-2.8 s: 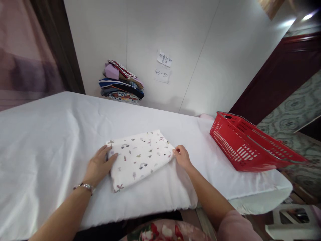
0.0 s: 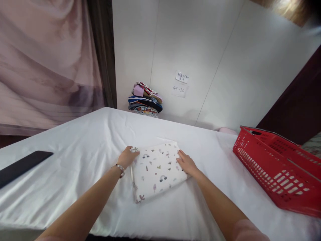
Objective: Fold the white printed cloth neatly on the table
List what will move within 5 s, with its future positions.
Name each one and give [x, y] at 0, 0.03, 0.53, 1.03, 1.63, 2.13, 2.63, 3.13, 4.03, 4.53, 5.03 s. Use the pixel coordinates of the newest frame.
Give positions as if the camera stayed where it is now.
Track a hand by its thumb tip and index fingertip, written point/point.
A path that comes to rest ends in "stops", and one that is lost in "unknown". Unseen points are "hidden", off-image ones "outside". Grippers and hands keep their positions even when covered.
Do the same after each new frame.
white printed cloth: [157, 169] [158, 169] [143, 161] [141, 163] [153, 153] stops
left hand: [138, 152]/[134, 148] [138, 151]/[134, 148] [134, 136]/[130, 130] [135, 135]/[129, 133] [153, 141]/[152, 138] [142, 176]/[144, 166] [137, 172]/[140, 170] [140, 171]/[142, 171] [141, 176]/[144, 170] [144, 175]/[146, 170] [148, 171]/[147, 170]
right hand: [178, 159]/[177, 151] [178, 159]/[177, 151] [167, 165]/[167, 156] [163, 150]/[162, 147] [168, 155]/[171, 156] [168, 163]/[171, 164] [159, 169]/[157, 172] [160, 170]/[157, 172] [162, 173]/[158, 171] [165, 171]/[160, 170] [167, 170]/[163, 170]

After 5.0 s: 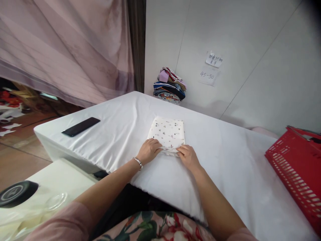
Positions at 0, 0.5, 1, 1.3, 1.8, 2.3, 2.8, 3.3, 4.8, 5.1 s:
left hand: [162, 148]/[162, 148] [162, 148]/[164, 146] [175, 153]/[172, 154] [175, 152]/[174, 154] [176, 153]/[176, 155] [173, 153]/[175, 153] [148, 150]/[151, 146] [146, 150]/[151, 146] [155, 147]/[155, 142] [165, 156]/[167, 146]
right hand: [179, 152]/[175, 151] [181, 151]/[178, 150] [182, 151]/[180, 151] [185, 153]/[178, 148] [186, 153]/[180, 152] [183, 153]/[178, 151] [185, 151]/[179, 149] [185, 154]/[179, 152] [184, 154]/[180, 152] [190, 146]/[186, 146]

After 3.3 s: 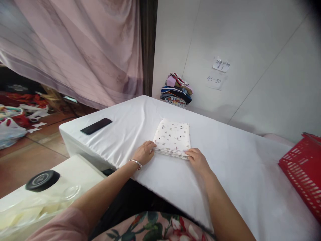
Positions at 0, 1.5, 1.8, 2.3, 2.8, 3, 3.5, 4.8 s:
left hand: [152, 150]/[157, 147] [161, 147]/[161, 143] [170, 157]/[172, 148] [184, 161]/[184, 149] [187, 164]/[188, 151] [186, 165]/[188, 151] [185, 167]/[188, 152] [188, 168]/[190, 153]
right hand: [190, 156]/[184, 154] [188, 156]/[185, 154] [195, 148]/[191, 149] [187, 140]/[188, 143] [187, 139]/[188, 142] [186, 135]/[188, 137] [186, 132]/[188, 135] [174, 129]/[180, 123]

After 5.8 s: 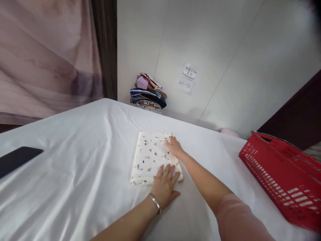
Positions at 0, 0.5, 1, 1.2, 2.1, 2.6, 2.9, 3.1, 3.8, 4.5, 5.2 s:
white printed cloth: [154, 157] [155, 158] [159, 160] stops
left hand: [182, 194]/[180, 173] [178, 188]/[177, 176] [144, 162]/[140, 160] [144, 165]/[139, 161] [160, 176]/[158, 165] [157, 171]/[154, 160] [158, 167]/[155, 158] [157, 149]/[153, 142] [155, 146]/[151, 140] [158, 146]/[151, 139] [164, 177]/[161, 164]
right hand: [165, 143]/[168, 137] [166, 156]/[167, 147] [166, 156]/[168, 148] [166, 156]/[168, 149] [164, 165]/[165, 155] [159, 150]/[163, 140] [163, 147]/[168, 140] [163, 147]/[168, 140] [163, 140]/[169, 135] [166, 139]/[168, 135] [171, 158]/[172, 150]

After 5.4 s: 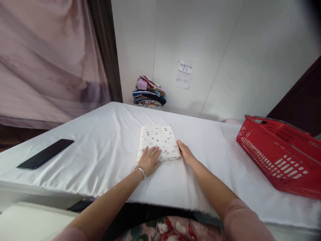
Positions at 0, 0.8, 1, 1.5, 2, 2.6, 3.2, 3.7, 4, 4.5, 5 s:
left hand: [161, 162]/[162, 151] [170, 154]/[175, 149] [169, 154]/[174, 150] [177, 153]/[175, 151] [177, 150]/[175, 152] [177, 153]/[176, 151] [175, 154]/[176, 151] [173, 148]/[174, 145] stops

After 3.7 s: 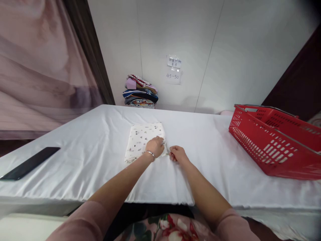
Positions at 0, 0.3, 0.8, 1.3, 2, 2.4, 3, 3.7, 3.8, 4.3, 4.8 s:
left hand: [161, 145]/[163, 142] [160, 146]/[163, 143] [160, 144]/[162, 141] [160, 145]/[163, 142] [164, 152]/[165, 146] [159, 145]/[162, 141] [159, 145]/[161, 142] [165, 152]/[167, 146] [165, 153]/[166, 143] [137, 160]/[139, 152] [130, 159]/[134, 154]
right hand: [170, 149]/[169, 150] [165, 154]/[168, 156] [163, 154]/[167, 155] [164, 150]/[167, 148] [167, 148]/[169, 142] [166, 151]/[167, 154] [164, 152]/[167, 151] [167, 143]/[168, 144] [167, 144]/[168, 144] [167, 146]/[168, 145] [166, 150]/[168, 145]

